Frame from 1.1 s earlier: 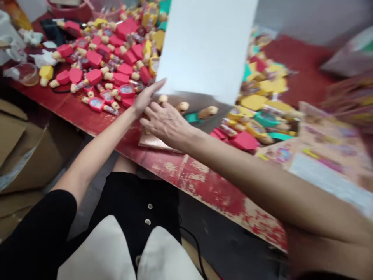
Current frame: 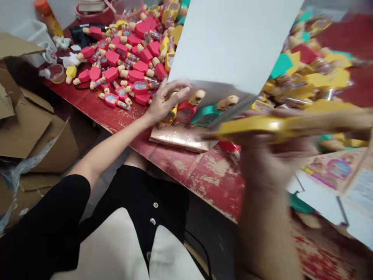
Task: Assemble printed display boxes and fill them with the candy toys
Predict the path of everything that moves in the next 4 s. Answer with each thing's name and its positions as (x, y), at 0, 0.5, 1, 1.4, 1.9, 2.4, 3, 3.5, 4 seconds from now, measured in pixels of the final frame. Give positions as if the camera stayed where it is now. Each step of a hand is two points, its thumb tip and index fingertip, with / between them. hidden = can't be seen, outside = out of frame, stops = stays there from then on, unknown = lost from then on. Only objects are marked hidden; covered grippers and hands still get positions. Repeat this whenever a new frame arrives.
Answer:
printed display box: (213, 78) (221, 82) (214, 73) (214, 73) (214, 73) (214, 73) (214, 73) (214, 73) (189, 73)
yellow bear candy toy: (262, 128) (174, 123) (169, 124) (160, 119) stops
yellow bear candy toy: hidden hidden hidden hidden (340, 130) (246, 162) (226, 112) (216, 111) (211, 99)
left hand: (188, 88)/(188, 91) (168, 86)/(190, 96) (170, 89)/(191, 91) (191, 112)/(199, 80) (187, 109)/(202, 93) (214, 169)/(216, 160) (197, 109)/(215, 108) (196, 85)/(200, 81) (165, 62)/(164, 45)
right hand: (224, 136)/(237, 121) (166, 126)/(170, 121) (164, 129)/(168, 122) (284, 118)/(292, 110) (359, 127)/(372, 142) (253, 176)/(277, 160) (224, 122)/(236, 112) (218, 118)/(220, 109) (211, 106)/(220, 86)

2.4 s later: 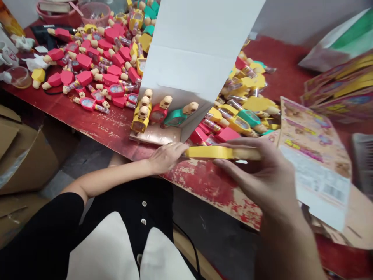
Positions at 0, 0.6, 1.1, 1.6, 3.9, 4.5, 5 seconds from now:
printed display box: (181, 78) (181, 78) (181, 78) (158, 78) (182, 88) stops
yellow bear candy toy: (210, 152) (190, 111) (183, 111) (178, 100) (195, 112) stops
yellow bear candy toy: hidden hidden hidden hidden (187, 129) (195, 123) (195, 123)
yellow bear candy toy: hidden hidden hidden hidden hidden (243, 121) (243, 160)
left hand: (189, 161)/(189, 153) (168, 110)/(182, 108) (165, 89)/(167, 85) (136, 69)/(133, 53) (166, 152)/(175, 146) (164, 153)/(175, 144) (211, 157)/(212, 158)
right hand: (216, 164)/(230, 148) (190, 120)/(198, 111) (186, 117)/(186, 109) (179, 107)/(184, 89) (193, 127)/(190, 126) (237, 129)/(248, 122) (237, 174)/(282, 148)

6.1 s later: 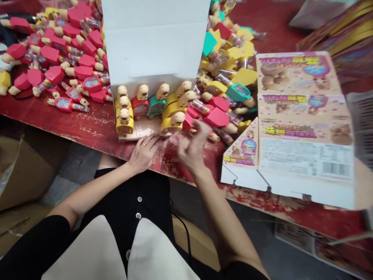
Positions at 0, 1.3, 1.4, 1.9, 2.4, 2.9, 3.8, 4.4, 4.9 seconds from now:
red bear candy toy: hidden (137, 125) (142, 118) (134, 148) (128, 176) (136, 224) (139, 228) (137, 206) (180, 177)
clear candy tube with yellow cap: hidden hidden hidden hidden (163, 159) (161, 225) (165, 233) (154, 207) (163, 162)
left hand: (158, 150)/(165, 139) (145, 155)/(152, 149) (151, 155)/(150, 140) (143, 144)/(137, 143) (136, 172)/(135, 162) (149, 241)/(143, 227) (148, 244)/(137, 226) (139, 213)/(141, 195) (145, 166)/(147, 155)
right hand: (183, 133)/(194, 116) (148, 126)/(148, 125) (151, 130)/(152, 124) (148, 132)/(144, 125) (168, 160)/(164, 154) (165, 234)/(159, 225) (154, 235)/(160, 244) (155, 208)/(156, 213) (175, 165)/(187, 141)

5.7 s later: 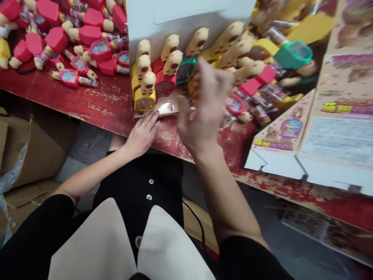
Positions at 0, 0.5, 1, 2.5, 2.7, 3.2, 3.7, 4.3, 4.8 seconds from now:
red bear candy toy: hidden hidden (230, 113) hidden (161, 95) (145, 95) stops
red bear candy toy: (234, 104) (234, 104) (234, 104) (234, 104) (234, 104) (221, 102) (197, 116) stops
green bear candy toy: (294, 54) (294, 54) (294, 54) (294, 54) (294, 54) (294, 54) (294, 54) (320, 108) hidden
left hand: (158, 134)/(161, 122) (192, 144)/(193, 134) (163, 142)/(163, 125) (156, 135)/(156, 132) (154, 134)/(154, 130) (160, 141)/(166, 132) (157, 132)/(160, 118) (226, 133)/(218, 114) (158, 141)/(156, 125)

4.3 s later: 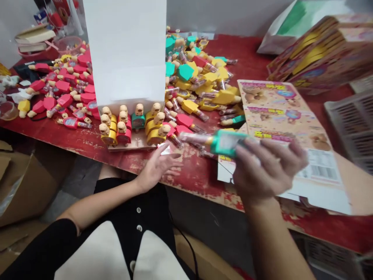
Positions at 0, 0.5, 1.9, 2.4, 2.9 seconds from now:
green bear candy toy: (230, 144) hidden (138, 127) (138, 127) hidden
green bear candy toy: hidden hidden (184, 73) (209, 65) (224, 161)
left hand: (172, 161)/(173, 148) (137, 169)/(135, 157) (137, 161)/(140, 150) (134, 158)/(139, 146) unknown

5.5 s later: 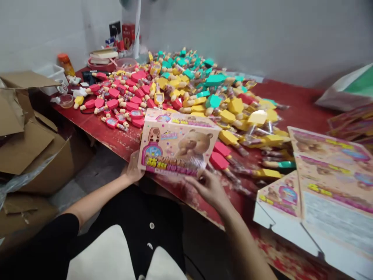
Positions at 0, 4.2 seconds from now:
printed display box: (177, 145) outside
left hand: (148, 158)/(146, 153) outside
right hand: (185, 179)/(191, 179) outside

